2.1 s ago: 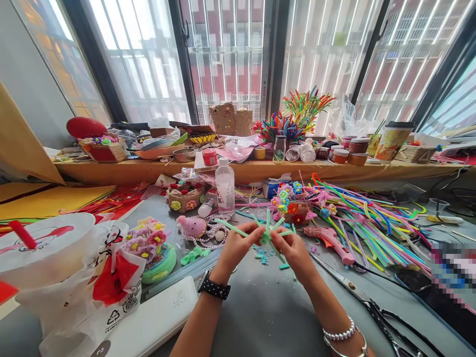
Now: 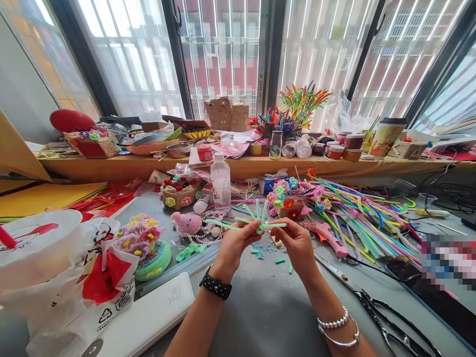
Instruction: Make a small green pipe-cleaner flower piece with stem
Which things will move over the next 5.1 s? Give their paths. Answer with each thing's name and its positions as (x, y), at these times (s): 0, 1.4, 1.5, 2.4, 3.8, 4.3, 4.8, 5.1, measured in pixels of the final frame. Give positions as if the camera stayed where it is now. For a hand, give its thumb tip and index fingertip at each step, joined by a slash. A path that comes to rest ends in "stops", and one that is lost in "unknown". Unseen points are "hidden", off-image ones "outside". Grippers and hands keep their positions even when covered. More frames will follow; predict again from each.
left hand: (260, 222)/(257, 224) (266, 224)/(262, 227) (264, 223)/(259, 227) (263, 224)/(257, 227) (264, 225)/(256, 220) (261, 224)/(251, 221) stops

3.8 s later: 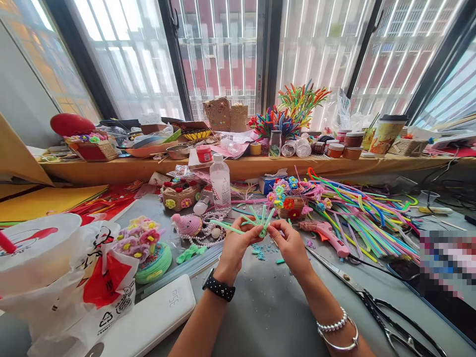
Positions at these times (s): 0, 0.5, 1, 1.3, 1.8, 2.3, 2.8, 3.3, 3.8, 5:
left hand: (264, 226)/(256, 221) (261, 225)/(251, 222) (259, 225)/(246, 220) (260, 226)/(248, 220) (261, 227)/(247, 222) (265, 237)/(253, 226) (265, 232)/(252, 226) (265, 230)/(253, 224) (264, 229)/(252, 224) (262, 228)/(250, 228)

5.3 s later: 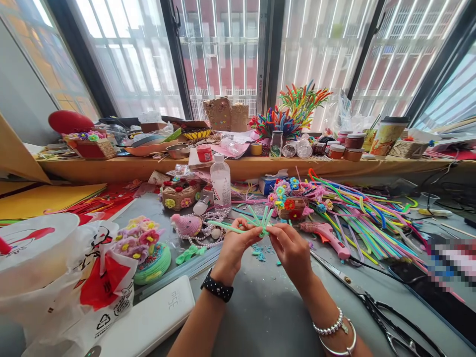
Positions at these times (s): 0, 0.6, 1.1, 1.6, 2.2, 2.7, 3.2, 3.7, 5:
green pipe-cleaner flower piece: (264, 226) (266, 224) (277, 233) (263, 226) (264, 226) (268, 227) (264, 226) (265, 228) (263, 231)
left hand: (263, 229)/(248, 230) (264, 227)/(255, 227) (271, 240)/(275, 242) (260, 227)/(247, 223) (262, 226)/(250, 224) (264, 232)/(263, 231) (264, 225)/(249, 223) (264, 228)/(251, 226) (266, 236)/(249, 225)
right hand: (273, 234)/(266, 231) (270, 228)/(271, 234) (270, 234)/(275, 242) (272, 232)/(265, 227) (269, 232)/(269, 235) (271, 233)/(275, 239) (270, 229)/(269, 231) (271, 231)/(268, 236) (271, 230)/(272, 237)

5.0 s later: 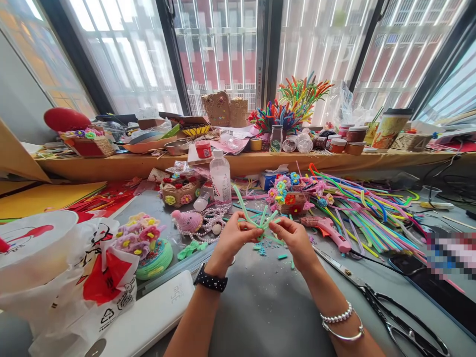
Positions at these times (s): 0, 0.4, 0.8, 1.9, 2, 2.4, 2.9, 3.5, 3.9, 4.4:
left hand: (266, 230)/(249, 220) (264, 231)/(250, 223) (268, 237)/(258, 226) (265, 223)/(251, 217) (265, 222)/(251, 218) (267, 222)/(253, 219) (263, 220)/(250, 216) (261, 220)/(249, 216) (262, 221)/(249, 216) (262, 224)/(252, 217)
right hand: (271, 225)/(272, 232) (267, 230)/(265, 228) (268, 228)/(266, 231) (278, 221)/(274, 222) (277, 221)/(274, 224) (275, 220)/(276, 219) (272, 227)/(269, 222) (270, 231)/(263, 227) (271, 226)/(267, 223) (274, 227)/(266, 221)

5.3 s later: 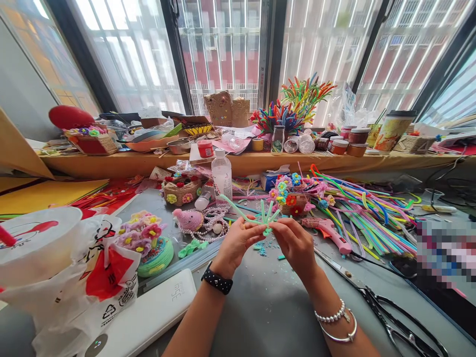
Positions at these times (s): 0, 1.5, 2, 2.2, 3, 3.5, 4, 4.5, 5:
green pipe-cleaner flower piece: (267, 224) (276, 227) (264, 222) (262, 222) (268, 220) (268, 222) (269, 227) (268, 221) (266, 237)
left hand: (267, 225)/(255, 219) (267, 231)/(268, 225) (264, 224)/(249, 217) (263, 223)/(247, 216) (267, 224)/(254, 215) (268, 222)/(252, 217) (269, 225)/(257, 219) (269, 224)/(256, 217) (266, 244)/(256, 229)
right hand: (276, 231)/(269, 228) (271, 230)/(274, 237) (272, 231)/(267, 226) (270, 231)/(265, 227) (274, 224)/(276, 232) (273, 225)/(269, 227) (274, 224)/(271, 223) (273, 223)/(272, 227) (267, 231)/(268, 235)

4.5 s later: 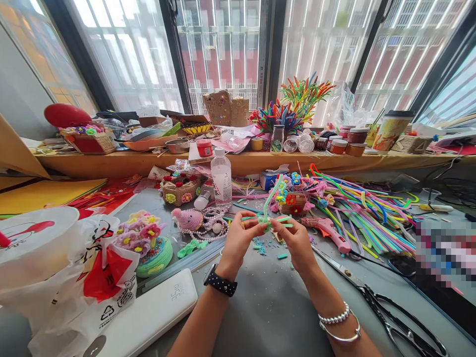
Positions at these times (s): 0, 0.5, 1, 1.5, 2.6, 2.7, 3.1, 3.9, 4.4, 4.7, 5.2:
green pipe-cleaner flower piece: (268, 220) (266, 237) (261, 223) (263, 221) (264, 218) stops
left hand: (268, 223)/(255, 216) (266, 243)/(256, 228) (264, 226)/(252, 219) (263, 226)/(254, 220) (264, 220)/(249, 216) (263, 219)/(249, 214) (264, 219)/(250, 214) (265, 221)/(252, 215) (264, 224)/(255, 216) (265, 223)/(251, 218) (268, 222)/(254, 216)
right hand: (273, 222)/(272, 226) (267, 231)/(268, 235) (271, 225)/(271, 229) (277, 218)/(271, 225) (273, 223)/(274, 220) (272, 224)/(273, 220) (274, 225)/(271, 220) (272, 231)/(265, 229) (276, 228)/(268, 223) (274, 228)/(269, 226) (274, 226)/(271, 227)

